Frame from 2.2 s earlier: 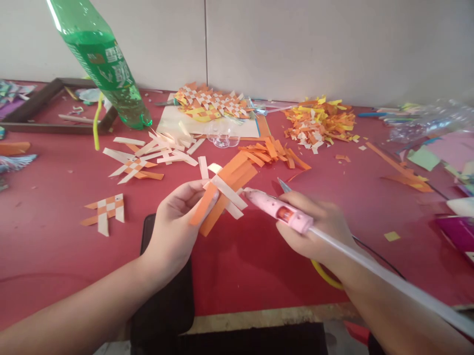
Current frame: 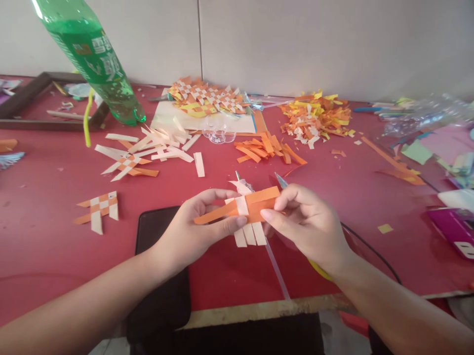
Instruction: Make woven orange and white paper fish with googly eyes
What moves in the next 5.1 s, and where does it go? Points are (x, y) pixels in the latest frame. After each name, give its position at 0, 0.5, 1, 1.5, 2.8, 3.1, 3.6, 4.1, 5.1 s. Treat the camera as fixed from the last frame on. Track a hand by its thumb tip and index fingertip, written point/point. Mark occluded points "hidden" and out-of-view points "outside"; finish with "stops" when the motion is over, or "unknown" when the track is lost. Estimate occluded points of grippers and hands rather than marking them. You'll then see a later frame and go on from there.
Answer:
orange and white paper strip weave: (248, 209) (243, 211) (245, 205) (247, 231) (249, 223) (247, 225) (246, 228) (250, 220) (246, 209)
left hand: (248, 216)/(237, 199) (249, 217)/(233, 204) (235, 201)/(230, 194) (247, 222)/(242, 218) (245, 217)/(242, 221) (244, 214)/(239, 224) (246, 220)/(245, 231) (249, 216)/(250, 226) (245, 212)/(243, 221)
right hand: (262, 211)/(281, 215) (258, 216)/(283, 211) (263, 208)/(277, 187) (247, 248)/(250, 229) (264, 213)/(273, 215) (263, 213)/(277, 210) (256, 227)/(269, 214) (264, 208)/(276, 189) (256, 233)/(252, 231)

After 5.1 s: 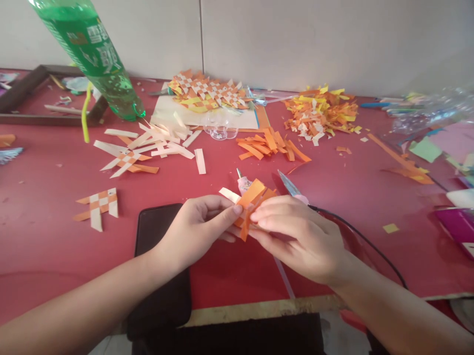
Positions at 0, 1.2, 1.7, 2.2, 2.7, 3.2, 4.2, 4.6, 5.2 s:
orange and white paper strip weave: (248, 207) (250, 205) (248, 202) (246, 205) (252, 223) (251, 223) (231, 189) (230, 187) (236, 195)
pink hot glue gun: (245, 184) (245, 184) (245, 184) (245, 184) (245, 184) (245, 184) (294, 203) (314, 211) (298, 216)
left hand: (248, 211)/(245, 220) (249, 211)/(254, 215) (245, 207)/(254, 213) (248, 213)/(246, 217) (265, 244)/(251, 227) (253, 225)/(243, 237) (221, 188)/(228, 182) (222, 188)/(229, 181) (231, 197)/(240, 188)
right hand: (259, 232)/(255, 230) (261, 213)/(258, 205) (261, 227)/(250, 230) (277, 237)/(259, 232) (261, 221)/(266, 195) (261, 222)/(268, 196) unknown

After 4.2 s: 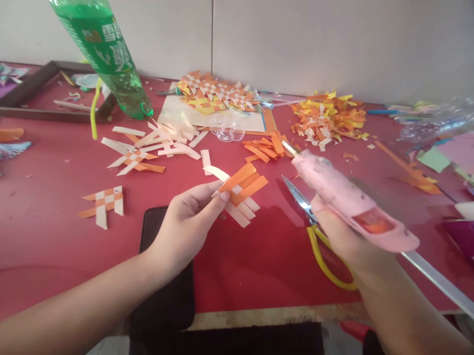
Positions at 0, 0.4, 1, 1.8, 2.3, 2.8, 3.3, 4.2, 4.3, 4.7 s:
orange and white paper strip weave: (238, 191) (238, 189) (243, 198) (244, 198) (241, 195) (236, 192) (242, 193) (259, 240) stops
pink hot glue gun: (301, 208) (323, 217) (307, 222) (310, 226) (306, 224) (305, 223) (273, 217) (260, 204) stops
left hand: (229, 190)/(235, 184) (230, 191)/(237, 184) (239, 200)/(247, 191) (236, 199)/(245, 191) (231, 195)/(245, 188) (228, 193)/(234, 184) (230, 192)/(235, 179) (256, 229)/(271, 227) stops

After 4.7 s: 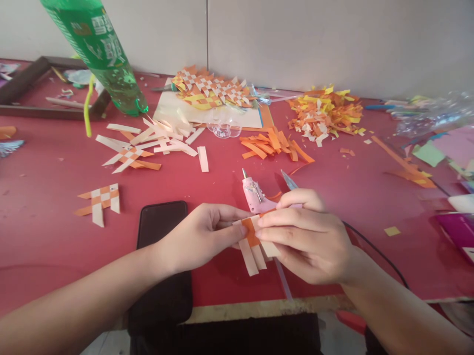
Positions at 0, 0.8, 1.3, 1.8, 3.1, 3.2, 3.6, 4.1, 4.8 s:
orange and white paper strip weave: (255, 236) (255, 240) (258, 213) (260, 216) (253, 205) (250, 207) (240, 198) (240, 197) (234, 189)
pink hot glue gun: (256, 199) (256, 199) (256, 199) (256, 199) (256, 199) (277, 208) (313, 175) (339, 166) (359, 182)
left hand: (255, 224)/(268, 224) (257, 220)/(259, 227) (246, 206)/(253, 207) (248, 211)/(245, 216) (241, 205)/(239, 202) (239, 204)/(238, 201) (228, 198)/(227, 198) (229, 190)/(224, 197) (227, 175)/(222, 191)
right hand: (273, 234)/(260, 239) (285, 266)/(257, 240) (270, 226)/(269, 225) (276, 220)/(278, 229) (285, 213)/(272, 201) (284, 213)/(271, 201) (315, 199)/(306, 178) (303, 185)/(300, 174) (329, 203)/(309, 198)

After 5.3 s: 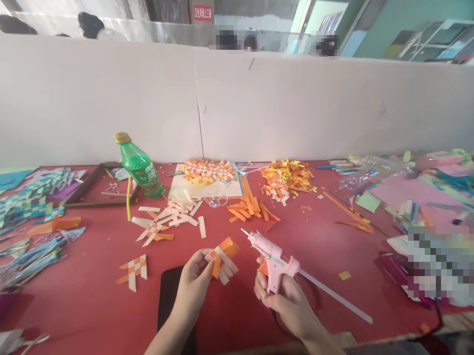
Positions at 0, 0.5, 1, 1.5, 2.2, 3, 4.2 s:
orange and white paper strip weave: (221, 259) (217, 253) (219, 256) (220, 255) (221, 255) (222, 260) (230, 273)
pink hot glue gun: (272, 258) (257, 277) (247, 276) (249, 276) (249, 274) (295, 245) (295, 245)
left hand: (219, 252)/(218, 262) (210, 252)/(213, 250) (214, 254)/(215, 255) (214, 255)/(216, 256) (214, 255)/(216, 256) (216, 259)/(215, 261) (226, 269)/(228, 272)
right hand: (262, 297)/(257, 272) (252, 287)/(248, 282) (252, 288)/(251, 291) (254, 288)/(260, 294) (254, 285)/(259, 293) (321, 248)/(302, 233) (235, 266)/(242, 268)

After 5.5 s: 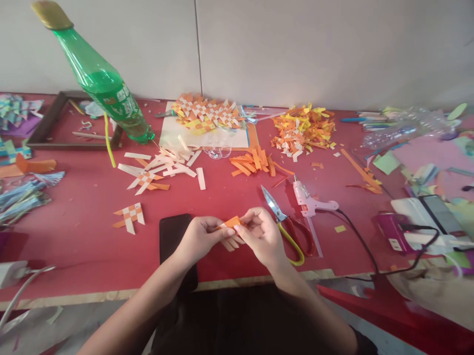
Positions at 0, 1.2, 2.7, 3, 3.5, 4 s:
orange and white paper strip weave: (233, 232) (231, 209) (224, 211) (224, 213) stops
scissors with yellow and red handles: (283, 219) (283, 219) (263, 241) (263, 245) stops
left hand: (236, 230)/(234, 236) (226, 210)/(222, 211) (220, 206)/(222, 210) (221, 207)/(218, 212) stops
right hand: (238, 224)/(247, 220) (291, 237)/(291, 224) (265, 257)/(273, 246) (262, 258)/(272, 253) stops

